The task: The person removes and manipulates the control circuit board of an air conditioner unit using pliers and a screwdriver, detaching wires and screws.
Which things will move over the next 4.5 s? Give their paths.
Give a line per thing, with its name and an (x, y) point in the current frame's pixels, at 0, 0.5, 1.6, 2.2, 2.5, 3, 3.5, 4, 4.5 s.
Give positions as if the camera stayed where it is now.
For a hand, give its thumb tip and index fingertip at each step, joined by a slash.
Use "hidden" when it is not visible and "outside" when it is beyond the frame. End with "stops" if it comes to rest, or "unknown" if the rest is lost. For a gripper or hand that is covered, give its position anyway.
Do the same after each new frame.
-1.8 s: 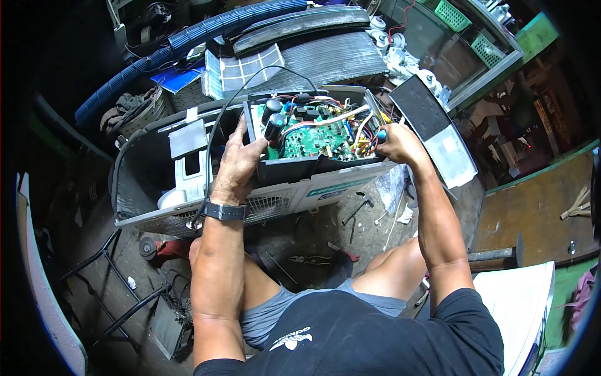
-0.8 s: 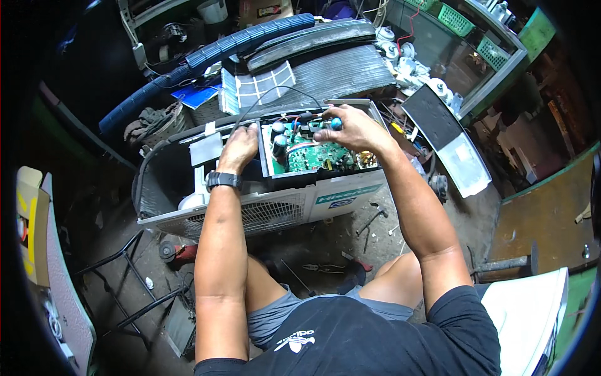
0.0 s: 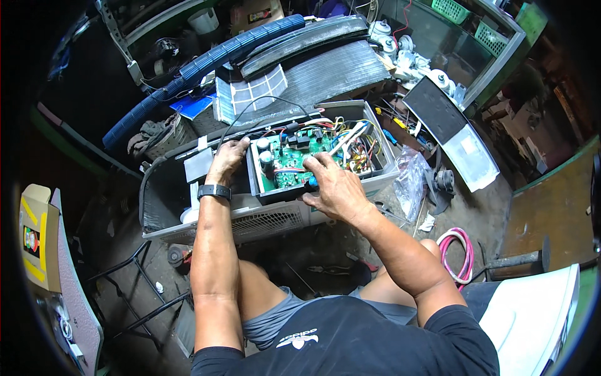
green circuit board: (297, 160) (299, 157) (300, 154) (299, 159) (302, 157) (309, 152) (306, 148) (304, 148) (299, 135)
black plastic circuit board housing: (299, 192) (297, 194) (296, 191) (306, 187) (309, 185) (316, 179) (310, 176) (311, 173) (308, 161)
blue-handled screwdriver: (313, 182) (312, 183) (309, 185) (344, 189) (363, 183) (376, 170) (376, 157) (383, 150) (387, 147)
white-sleeved wire bundle: (342, 142) (343, 147) (343, 149) (329, 147) (327, 146) (332, 142) (330, 133) (327, 127) (316, 122)
left hand: (249, 138)/(248, 148) (250, 139)/(245, 147) (250, 140)/(246, 134) (243, 136)/(240, 135) (251, 139)/(248, 131) (269, 206)/(251, 151) (265, 176)/(252, 153) (273, 184)/(250, 143) (267, 165)/(249, 140)
right hand: (308, 199)/(308, 164) (308, 199)/(309, 170) (304, 202)/(307, 170) (330, 197)/(342, 173) (352, 186)/(359, 171) (362, 182)/(372, 162) (363, 171)/(376, 164) (366, 157)/(380, 153) (368, 152)/(380, 150)

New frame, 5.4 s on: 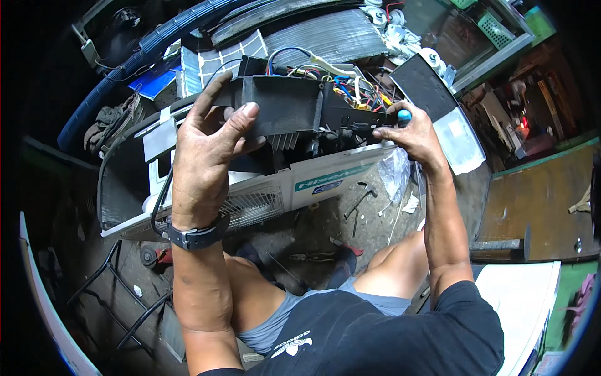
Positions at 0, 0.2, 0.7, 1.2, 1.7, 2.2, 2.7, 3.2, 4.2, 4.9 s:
green circuit board: (282, 71) (286, 96) (289, 103) (286, 100) (294, 113) (293, 111) (240, 127) (253, 134) (292, 110) (279, 105)
black plastic circuit board housing: (310, 108) (311, 130) (306, 135) (308, 130) (305, 151) (301, 150) (258, 167) (278, 171) (308, 145) (258, 152)
blue-handled screwdriver: (404, 118) (399, 120) (394, 115) (393, 115) (394, 122) (402, 128) (451, 129) (421, 119) (456, 129) (350, 156)
white-sleeved wire bundle: (324, 65) (316, 75) (305, 82) (309, 77) (320, 92) (319, 93) (270, 101) (279, 107) (309, 90) (310, 82)
left hand: (256, 107)/(232, 82) (255, 133)/(228, 101) (245, 130)/(225, 111) (251, 117)/(226, 103) (247, 161)/(215, 120) (216, 146)/(212, 116) (183, 176)/(180, 141) (197, 160)/(190, 127) (251, 113)/(249, 112) (229, 110)/(230, 103)
right hand: (375, 134)/(390, 120) (377, 139)/(391, 121) (375, 139)/(387, 119) (375, 140)/(390, 120) (372, 145)/(385, 124) (378, 143)/(386, 129) (435, 114)/(427, 119) (394, 122)/(392, 115) (434, 121)/(428, 116) (314, 174)/(314, 151)

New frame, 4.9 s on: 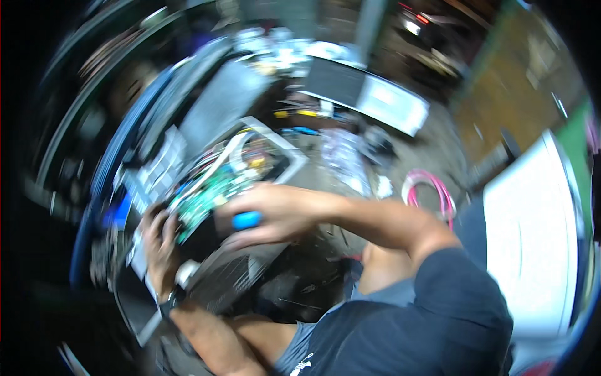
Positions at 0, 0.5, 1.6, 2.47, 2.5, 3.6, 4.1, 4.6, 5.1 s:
green circuit board: (207, 193) (209, 184) (214, 194) (206, 198) (207, 197) (194, 208) (191, 209) (187, 208) (195, 210)
black plastic circuit board housing: (211, 235) (220, 218) (236, 214) (230, 216) (231, 215) (213, 239) (209, 239) (208, 234) (215, 234)
blue-handled screwdriver: (246, 221) hidden (345, 250) (337, 242) stops
pliers with yellow and black handles: (321, 283) (321, 283) (321, 283) (321, 283) (321, 283) (221, 216) (212, 220) (223, 218) (227, 225)
white-sleeved wire bundle: (218, 162) hidden (218, 169) (210, 174) (211, 175) (203, 187) (202, 188) (201, 178) (211, 175)
left hand: (175, 218)/(174, 211) (170, 210)/(170, 200) (183, 219)/(177, 212) (205, 248)/(185, 235) (207, 247)/(187, 235) (213, 259)/(192, 250) (213, 260)/(191, 249) (210, 256)/(191, 247) (213, 249)/(192, 246)
right hand: (234, 244)/(230, 226) (189, 133)/(192, 115) (349, 231)/(350, 239) (324, 279)/(318, 272) (325, 279)/(319, 273) (273, 211)/(240, 203) (252, 215)/(232, 205) (267, 234)/(243, 214) (268, 258)/(253, 248)

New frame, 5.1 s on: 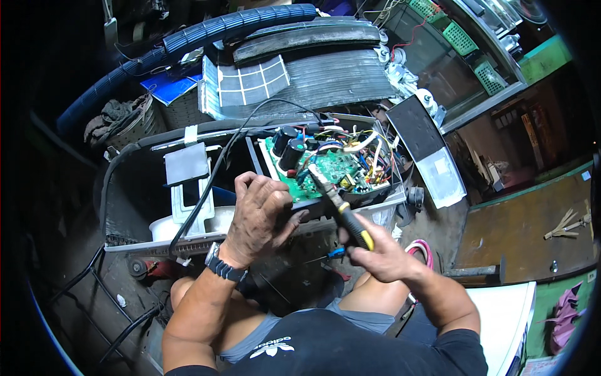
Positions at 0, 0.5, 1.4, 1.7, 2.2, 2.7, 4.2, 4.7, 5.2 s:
green circuit board: (317, 167) (319, 168) (321, 167) (321, 168) (317, 166) (317, 169) (325, 170) (325, 154) (356, 131)
black plastic circuit board housing: (324, 205) (327, 208) (320, 208) (320, 206) (322, 205) (321, 207) (352, 203) stops
pliers with yellow and black handles: (340, 204) (370, 202) (334, 195) (333, 190) (340, 184) (330, 189) (391, 230) (348, 251) (350, 251)
white-sleeved wire bundle: (349, 148) (350, 155) (338, 154) (341, 155) (339, 153) (340, 156) (414, 189) (400, 196) (400, 196)
left hand: (300, 214)/(293, 201) (301, 212)/(290, 194) (292, 162)/(292, 151) (284, 160)/(287, 154) (292, 164)/(290, 153) (294, 166)/(293, 155) (300, 161)/(291, 132) (314, 117)/(299, 100) (389, 95)/(358, 79)
right hand: (355, 255)/(342, 237) (405, 231)/(385, 210) (380, 220)/(360, 191) (366, 229)/(351, 200) (387, 201)/(368, 181) (376, 207)/(362, 187) (386, 256)/(388, 238) (353, 278)/(351, 261) (349, 275)/(349, 254)

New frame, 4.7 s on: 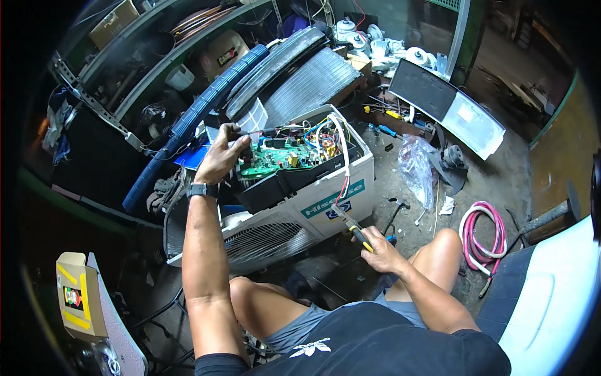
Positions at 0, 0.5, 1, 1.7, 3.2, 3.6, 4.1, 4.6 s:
green circuit board: (277, 155) (291, 127) (281, 130) (282, 131) (274, 143) (272, 144) (275, 150) (278, 155)
pliers with yellow and black handles: (353, 227) (361, 229) (346, 229) (339, 232) (411, 190) (407, 131) (366, 146) (374, 154)
left hand: (247, 138)/(241, 132) (289, 89)/(271, 93) (247, 112)/(250, 111) (275, 117)/(251, 123) (265, 157)/(237, 144) (261, 156)/(240, 142) (265, 163)/(233, 151) (262, 166)/(231, 159)
right hand: (365, 253)/(358, 236) (366, 252)/(360, 231) (348, 257)/(341, 234) (340, 256)/(334, 233) (407, 210)/(409, 191) (399, 149)/(398, 131) (396, 147)/(369, 140) (402, 149)/(384, 146)

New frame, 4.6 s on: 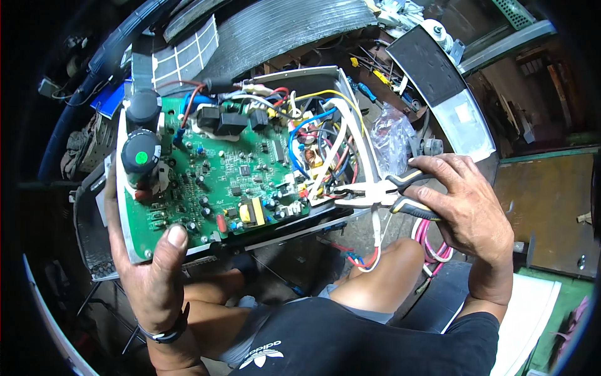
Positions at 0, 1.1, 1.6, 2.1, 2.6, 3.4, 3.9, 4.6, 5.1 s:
green circuit board: (216, 174) (219, 184) (218, 186) (214, 187) (212, 189) (214, 184) (201, 183) (156, 154) (160, 147)
pliers with yellow and black handles: (390, 194) (384, 205) (383, 208) (358, 207) (361, 212) (359, 209) (386, 211) (390, 232) (365, 263)
left hand: (182, 234)/(126, 169) (185, 253)/(115, 190) (177, 247)/(121, 188) (188, 238)/(134, 166) (191, 243)/(139, 164) (176, 234)/(145, 159) (155, 222)/(135, 154) (96, 198)/(91, 125) (112, 185)/(109, 149)
right hand: (434, 209)/(412, 192) (428, 212)/(418, 199) (428, 212)/(416, 201) (407, 219)/(398, 202) (405, 220)/(393, 202) (418, 227)/(397, 217) (412, 236)/(397, 224) (410, 260)/(398, 240) (380, 287)/(370, 269)

